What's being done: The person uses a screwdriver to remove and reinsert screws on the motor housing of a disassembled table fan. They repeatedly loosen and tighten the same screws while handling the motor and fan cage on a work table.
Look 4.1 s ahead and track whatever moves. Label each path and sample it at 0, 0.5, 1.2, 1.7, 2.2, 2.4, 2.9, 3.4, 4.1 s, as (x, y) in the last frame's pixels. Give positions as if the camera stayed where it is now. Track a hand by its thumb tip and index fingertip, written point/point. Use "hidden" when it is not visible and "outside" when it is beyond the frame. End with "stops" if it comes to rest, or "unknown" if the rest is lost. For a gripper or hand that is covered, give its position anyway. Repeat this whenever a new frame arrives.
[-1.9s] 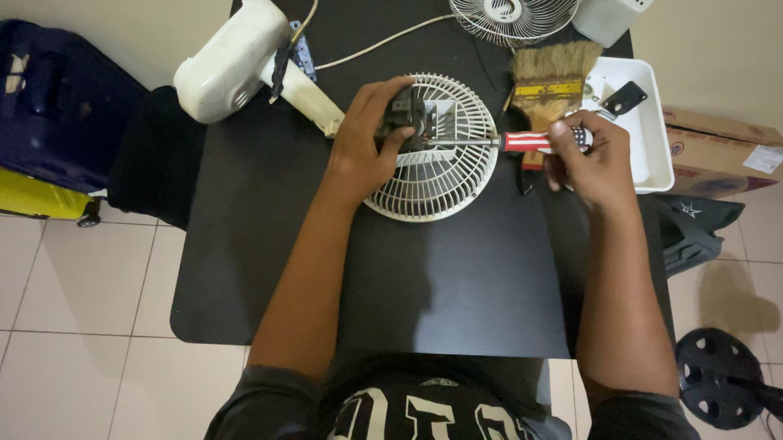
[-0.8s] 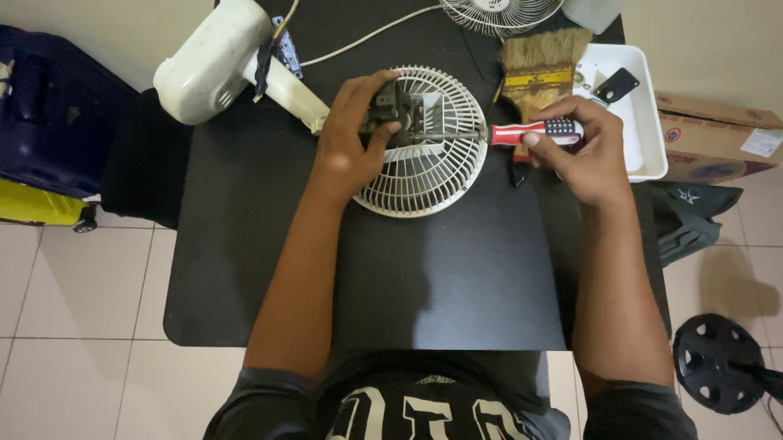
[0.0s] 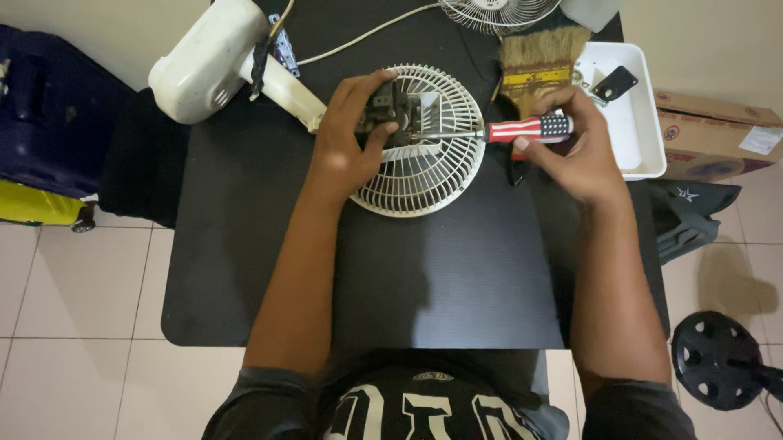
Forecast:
flag-patterned screwdriver: (495, 132) (494, 131) (498, 128) (494, 133) (490, 136) (496, 129) (492, 131) (486, 147) (487, 152)
right hand: (524, 140)/(539, 125) (520, 143)/(540, 122) (519, 137)/(531, 118) (521, 143)/(534, 122) (517, 157)/(535, 124) (520, 142)/(533, 114) (516, 144)/(527, 113) (508, 177)/(509, 146) (494, 161)/(506, 169)

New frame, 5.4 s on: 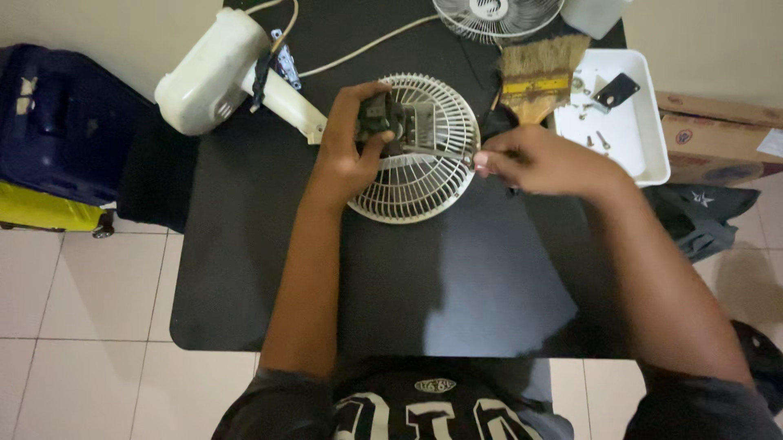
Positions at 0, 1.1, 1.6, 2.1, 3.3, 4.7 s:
flag-patterned screwdriver: (482, 160) (480, 159) (477, 147) (480, 160) (478, 148) (483, 179)
right hand: (470, 164)/(475, 174) (472, 187)/(480, 160) (478, 159)/(488, 142) (482, 186)/(491, 168) (482, 158)/(484, 139) (471, 183)/(482, 167)

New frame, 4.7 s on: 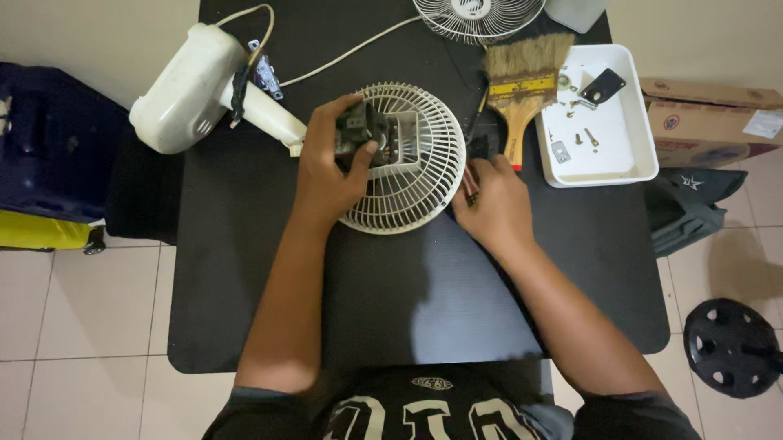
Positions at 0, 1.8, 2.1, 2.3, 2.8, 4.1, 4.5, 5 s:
flag-patterned screwdriver: (470, 183) (473, 170) (473, 170) (473, 170) (466, 193) (481, 175) (476, 186) (483, 197)
left hand: (371, 143)/(356, 101) (379, 142)/(362, 96) (379, 149)/(363, 103) (371, 147)/(355, 104) (373, 152)/(356, 112) (504, 193)/(506, 160) (502, 193)/(507, 165) (512, 204)/(525, 179)

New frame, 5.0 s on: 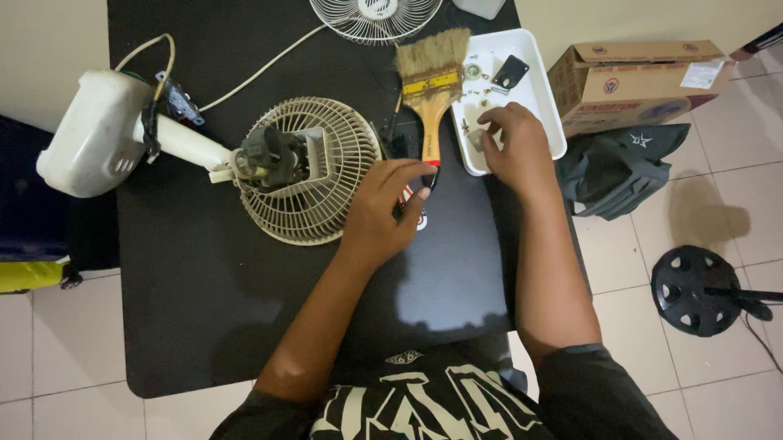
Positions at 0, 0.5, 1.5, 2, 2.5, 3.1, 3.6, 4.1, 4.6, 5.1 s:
black gearbox cover with white shaft: (510, 72) (510, 72) (510, 72) (510, 72) (510, 72) (514, 70) (490, 75) (413, 164) (408, 173) (393, 178)
left hand: (424, 194)/(429, 170) (422, 206)/(426, 185) (412, 212)/(420, 192) (387, 209)/(387, 193) (339, 211)/(332, 199) (385, 206)/(385, 196) (396, 173)/(397, 167) (393, 187)/(378, 167) (389, 197)/(371, 182) (369, 189)/(359, 176)
right hand: (482, 136)/(484, 123) (498, 130)/(493, 117) (506, 130)/(503, 123) (473, 125)/(480, 123) (430, 145)/(437, 142) (520, 87)/(529, 60) (510, 82)/(514, 74) (430, 154)/(434, 147) (421, 164)/(428, 159) (410, 171)/(411, 164)

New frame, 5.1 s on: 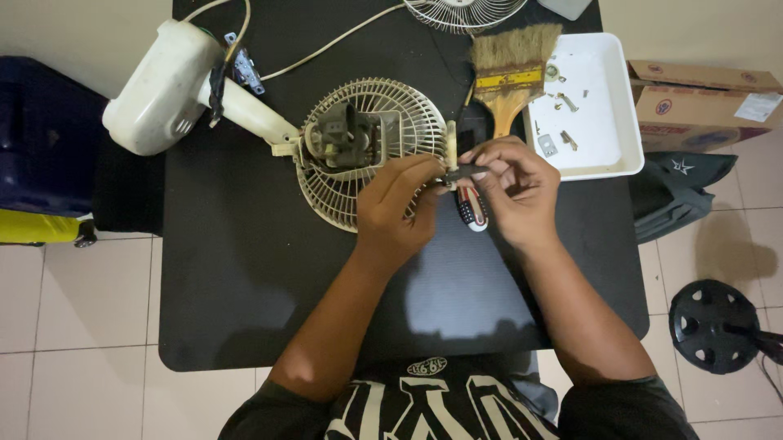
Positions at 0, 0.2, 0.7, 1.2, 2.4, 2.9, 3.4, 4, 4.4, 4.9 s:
white table fan with exposed motor and rear cage: (317, 143) (317, 143) (317, 143) (317, 143) (318, 144) (298, 134) (306, 138) (323, 138) stops
black gearbox cover with white shaft: (461, 172) (465, 168) (455, 168) (445, 169) (404, 116) (413, 107) (382, 123) (383, 119) stops
left hand: (440, 180)/(437, 165) (438, 179)/(438, 165) (444, 177)/(436, 162) (432, 170)/(432, 148) (354, 152)/(342, 101) (338, 137)/(314, 91) (347, 145)/(325, 94) (366, 144)/(341, 91) (367, 145)/(345, 97) (368, 146)/(346, 96)
right hand: (476, 167)/(479, 160) (482, 163)/(484, 156) (478, 162)/(481, 146) (463, 168)/(458, 156) (420, 119)/(413, 111) (433, 109)/(423, 101) (406, 128)/(400, 120) (401, 120)/(391, 117) (400, 125)/(400, 87) (397, 117)/(391, 92)

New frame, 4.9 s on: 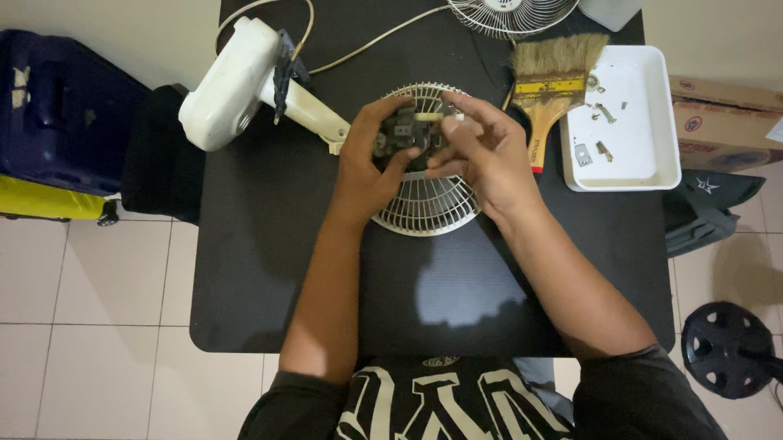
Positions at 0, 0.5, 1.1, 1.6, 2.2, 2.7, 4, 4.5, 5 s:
black gearbox cover with white shaft: (444, 123) (444, 129) (444, 125) (442, 124) (425, 131) stops
left hand: (420, 149)/(406, 99) (418, 152)/(407, 101) (415, 151)/(402, 98) (390, 141)/(382, 108) (377, 138)/(380, 116) (369, 133)/(381, 119) (380, 133)/(383, 123) (383, 130)/(382, 124) (383, 133)/(379, 132)
right hand: (452, 124)/(444, 97) (443, 131)/(441, 108) (447, 123)/(443, 97) (454, 118)/(451, 106) (436, 124)/(436, 121) (436, 127)/(438, 123) (438, 121)/(443, 125) (433, 125)/(440, 119) (423, 160)/(424, 108)

